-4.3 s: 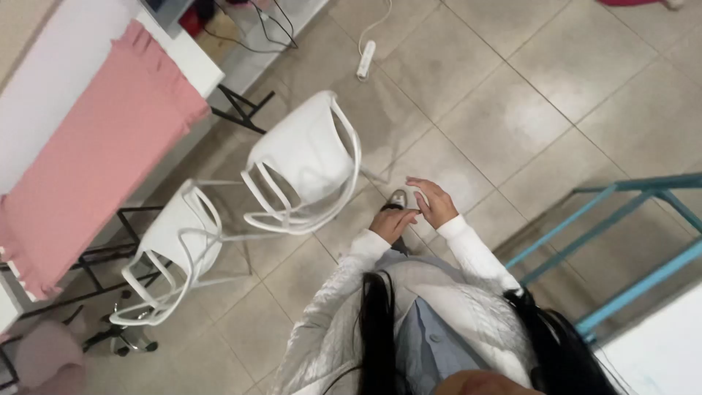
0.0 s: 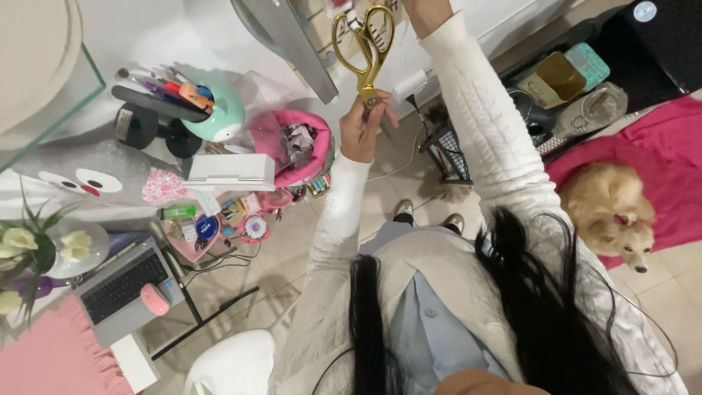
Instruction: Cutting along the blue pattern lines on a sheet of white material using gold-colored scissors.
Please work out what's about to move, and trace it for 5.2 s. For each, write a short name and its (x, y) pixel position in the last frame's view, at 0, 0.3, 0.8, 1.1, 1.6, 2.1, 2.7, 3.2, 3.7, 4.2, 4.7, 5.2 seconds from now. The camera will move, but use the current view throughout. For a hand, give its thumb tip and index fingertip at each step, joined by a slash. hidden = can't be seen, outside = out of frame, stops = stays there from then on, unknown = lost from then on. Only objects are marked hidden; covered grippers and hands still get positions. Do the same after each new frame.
gold-handled scissors: (366, 75) (463, 102) (483, 186) (441, 185) (406, 193) (484, 246) outside outside (657, 194) (639, 195) (637, 191) (643, 181)
white sheet with blue pattern lines: hidden hidden hidden hidden (296, 32) (296, 32) (296, 32) (296, 32) (296, 32) (516, 136) stops
left hand: (380, 104)/(387, 96) (443, 131)/(453, 120) (461, 156)/(461, 124) (434, 164)/(439, 146) (408, 156)/(414, 149) (409, 68)/(411, 48) (540, 81)/(543, 54) (538, 112)/(535, 89) (615, 174)/(615, 173) (622, 170)/(616, 176) stops

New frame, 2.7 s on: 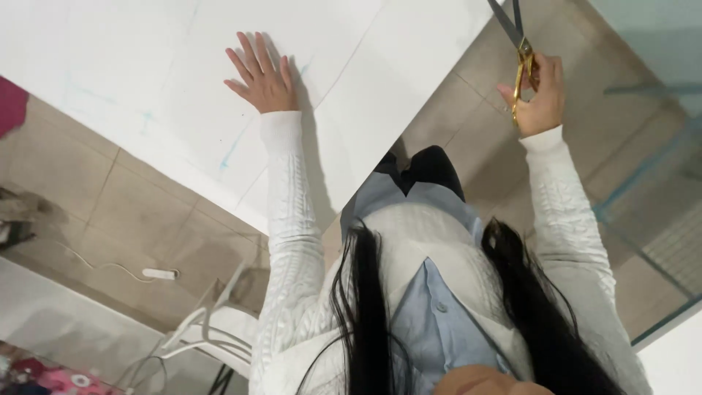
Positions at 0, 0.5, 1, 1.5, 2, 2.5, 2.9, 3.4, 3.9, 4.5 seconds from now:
gold-handled scissors: (524, 49) (525, 19) (469, 52) (457, 72) (453, 69) (448, 56) (447, 52) (438, 34) (429, 23) (426, 19)
white sheet with blue pattern lines: (208, 60) (208, 60) (208, 60) (326, 111) (324, 106) (322, 107) (322, 105) (315, 98) stops
left hand: (284, 58)/(258, 36) (318, 77)/(292, 64) (425, 66)/(426, 58) (427, 53)/(430, 58) (427, 55)/(429, 57) (429, 52)/(434, 56) (433, 54)/(438, 56) (433, 57)/(440, 57) (432, 62)/(440, 62) (434, 61)/(442, 63)
right hand: (499, 91)/(529, 59) (537, 41)/(541, 52) (485, 72)/(481, 85) (461, 89)/(472, 102) (456, 86)/(472, 101) (451, 75)/(468, 92) (448, 67)/(457, 83) (441, 51)/(449, 74) (432, 37)/(440, 65) (427, 34)/(439, 60)

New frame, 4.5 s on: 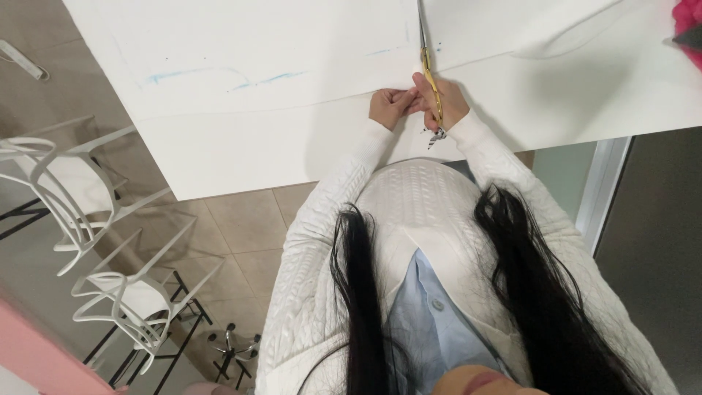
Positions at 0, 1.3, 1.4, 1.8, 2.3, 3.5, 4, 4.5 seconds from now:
gold-handled scissors: (426, 55) (425, 42) (425, 32) (425, 26) (423, 17) outside outside outside
white sheet with blue pattern lines: (274, 46) (286, 14) (286, 13) (288, 5) (288, 4) outside outside outside
left hand: (413, 89)/(419, 94) (433, 117)/(431, 82) (430, 120)/(428, 86) (431, 120)/(430, 87) (433, 121)/(430, 88) (435, 121)/(431, 91) (434, 119)/(435, 85) (436, 121)/(441, 84)
right hand: (417, 72)/(415, 99) (417, 58)/(420, 86) (416, 50)/(423, 82) (412, 45)/(424, 80) (410, 31)/(416, 51) outside/(420, 33) outside/(421, 13) outside

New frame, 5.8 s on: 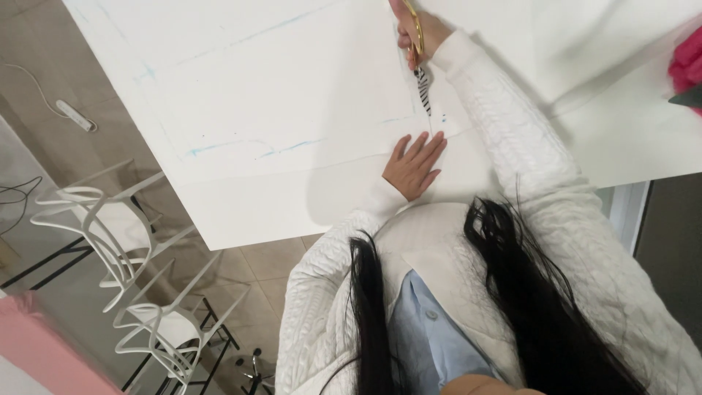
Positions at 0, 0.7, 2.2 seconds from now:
left hand: (436, 169)/(442, 138) (433, 158)/(444, 152) (433, 159)/(444, 155)
right hand: outside/(406, 35) outside/(406, 16) unknown

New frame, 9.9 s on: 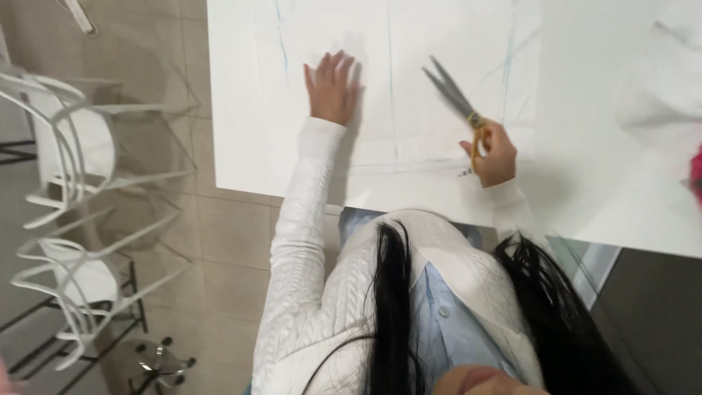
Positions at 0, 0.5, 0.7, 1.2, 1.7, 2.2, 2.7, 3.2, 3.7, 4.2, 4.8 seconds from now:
gold-handled scissors: (473, 117) (471, 131) (446, 144) (281, 206) (252, 192) (233, 166) (230, 161) (228, 151) (225, 142) (234, 134) (235, 122)
white sheet with blue pattern lines: (400, 82) (338, 117) (349, 126) (306, 125) (253, 127) (244, 123) (239, 122) (244, 122) (247, 116) (257, 118) (264, 122)
left hand: (355, 83)/(349, 63) (340, 100)/(330, 70) (274, 117)/(255, 90) (250, 118)/(241, 114) (239, 128)/(246, 129) (236, 128)/(237, 134) (232, 128)/(234, 135) (233, 131)/(233, 138) (234, 132)/(236, 138) (235, 136)/(238, 141) (236, 140)/(238, 144)
right hand: (458, 142)/(479, 120) (445, 148)/(467, 139) (417, 159)/(426, 154) (277, 235)/(284, 236) (247, 210)/(249, 219) (218, 184)/(230, 193) (214, 175)/(229, 192) (213, 160)/(227, 180) (209, 148)/(217, 155) (216, 138)/(228, 160) (217, 124)/(230, 149)

